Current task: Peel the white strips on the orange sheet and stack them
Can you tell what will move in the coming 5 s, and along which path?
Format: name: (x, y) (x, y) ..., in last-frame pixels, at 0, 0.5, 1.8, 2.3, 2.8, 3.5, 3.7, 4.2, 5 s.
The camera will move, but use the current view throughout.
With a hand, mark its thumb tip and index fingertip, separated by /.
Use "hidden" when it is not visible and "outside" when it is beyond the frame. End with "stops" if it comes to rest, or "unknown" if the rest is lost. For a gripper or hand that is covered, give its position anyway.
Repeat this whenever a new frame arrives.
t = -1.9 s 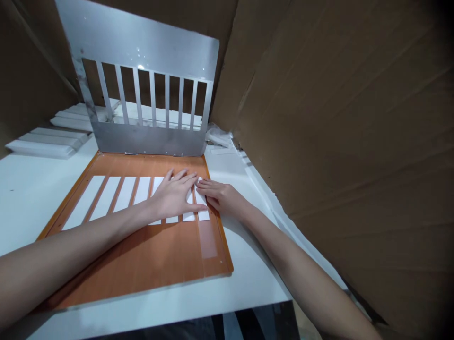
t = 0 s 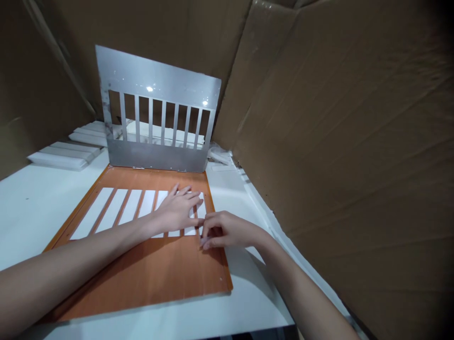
left hand: (204, 221)/(201, 205) (202, 207)/(201, 207) (199, 218)/(202, 204) (205, 224)/(201, 204) (205, 219)/(202, 205) (207, 219)/(201, 207) (206, 215)/(200, 207) (204, 203)/(200, 206) (208, 201)/(202, 187)
right hand: (204, 250)/(204, 245) (202, 227)/(202, 227) (202, 213)/(203, 216) (203, 211)/(204, 213) (202, 210)/(204, 213) (202, 209)/(207, 210) (205, 205)/(208, 204) (209, 235)/(218, 245) (208, 231)/(217, 243)

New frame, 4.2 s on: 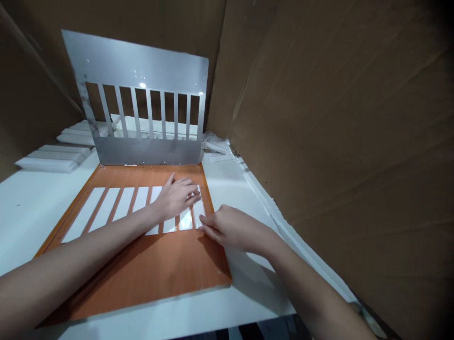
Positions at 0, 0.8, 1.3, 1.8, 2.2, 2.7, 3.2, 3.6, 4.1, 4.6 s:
left hand: (200, 196)/(196, 199) (204, 193)/(198, 179) (200, 180)/(194, 169) (198, 190)/(204, 177) (194, 214)/(199, 213) (199, 223)/(193, 223) (198, 219)/(193, 221) stops
right hand: (205, 228)/(215, 238) (204, 224)/(215, 235) (205, 222)/(215, 234) (203, 221)/(215, 237) (204, 219)/(214, 235) (197, 180)/(198, 174) (192, 166)/(203, 162) (188, 170)/(201, 163) (189, 164)/(201, 161) (191, 172)/(201, 165)

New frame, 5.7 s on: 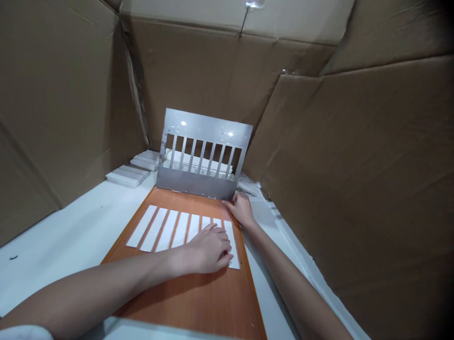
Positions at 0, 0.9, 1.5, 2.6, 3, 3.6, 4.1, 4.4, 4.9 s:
left hand: (230, 256)/(226, 259) (231, 256)/(225, 259) (230, 255)/(224, 258) (235, 263)/(226, 257) (238, 261)/(226, 255) (235, 262)/(226, 255) (236, 261)/(224, 256) (236, 259)/(225, 253) (232, 257)/(227, 226)
right hand: (223, 202)/(233, 203) (225, 210)/(233, 204) (250, 191)/(247, 204) (226, 211)/(226, 212) (228, 208)/(226, 200) (236, 238)/(226, 233) (235, 241)/(224, 239) (236, 242)/(224, 240) (237, 243)/(226, 243)

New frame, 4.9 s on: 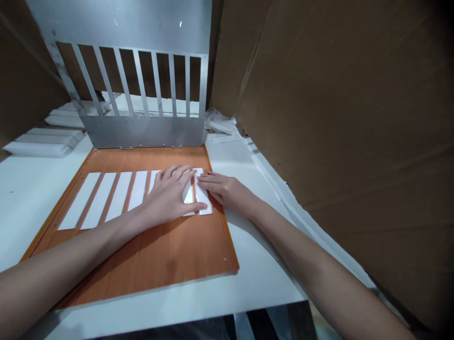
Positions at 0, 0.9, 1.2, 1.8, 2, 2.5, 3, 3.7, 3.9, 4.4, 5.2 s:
left hand: (204, 202)/(197, 173) (203, 202)/(199, 175) (203, 201)/(201, 174) (204, 202)/(201, 175) (204, 201)/(201, 175) (207, 204)/(202, 175) (210, 208)/(203, 180) (210, 205)/(199, 190) (209, 204)/(199, 191) (208, 204)/(197, 193) (206, 203)/(198, 195)
right hand: (207, 188)/(196, 191) (206, 188)/(195, 190) (206, 189)/(193, 189) (207, 188)/(194, 188) (209, 189)/(194, 190) (210, 197)/(196, 193) (208, 200)/(197, 199) (207, 201)/(197, 199) (208, 202)/(197, 199) (218, 194)/(202, 197) (210, 196)/(198, 191)

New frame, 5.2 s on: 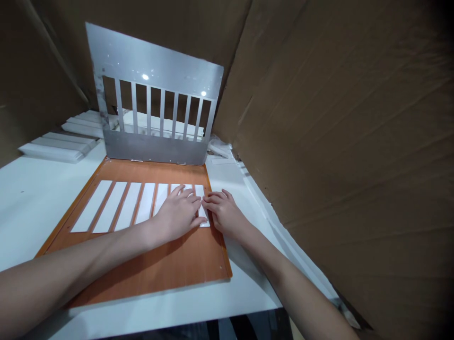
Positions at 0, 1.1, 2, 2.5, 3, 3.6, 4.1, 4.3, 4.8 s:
left hand: (206, 217)/(198, 209) (202, 202)/(199, 203) (200, 193)/(198, 198) (202, 195)/(198, 198) (204, 200)/(198, 198) (200, 200)/(199, 199) (199, 194)/(198, 198) (201, 197)/(198, 198) (203, 202)/(197, 199)
right hand: (210, 211)/(199, 205) (211, 211)/(200, 206) (211, 210)/(199, 205) (215, 212)/(200, 208) (217, 200)/(203, 197) (212, 204)/(198, 200) (211, 210)/(200, 206) (213, 214)/(200, 210) (218, 204)/(204, 199)

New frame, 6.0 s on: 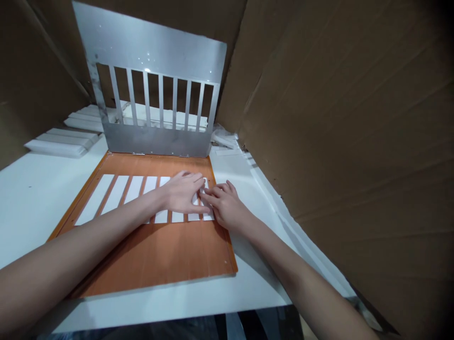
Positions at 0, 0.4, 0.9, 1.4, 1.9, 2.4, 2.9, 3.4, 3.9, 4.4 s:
white rectangular strip: (206, 200) (206, 200) (207, 200) (217, 269) (223, 314) (146, 190) (131, 171) (135, 176) (135, 180) (130, 177)
white rectangular strip: (193, 204) (193, 204) (193, 204) (193, 204) (193, 204) (193, 204) (193, 204) (188, 196) (123, 174) (118, 175)
left hand: (211, 210)/(202, 194) (212, 212)/(203, 194) (211, 209)/(204, 193) (196, 189)/(204, 185) (156, 196)/(168, 195) (137, 182)/(148, 191) (137, 174)/(142, 169) (139, 176)/(138, 174) (137, 178)/(147, 173) (137, 173)/(140, 175)
right hand: (209, 205)/(199, 197) (212, 207)/(200, 203) (213, 203)/(200, 198) (208, 328)/(204, 256) (241, 327)/(214, 302) (156, 207)/(139, 190) (186, 192)/(181, 171) (189, 178)/(187, 166) (140, 157)/(142, 151) (175, 190)/(175, 175)

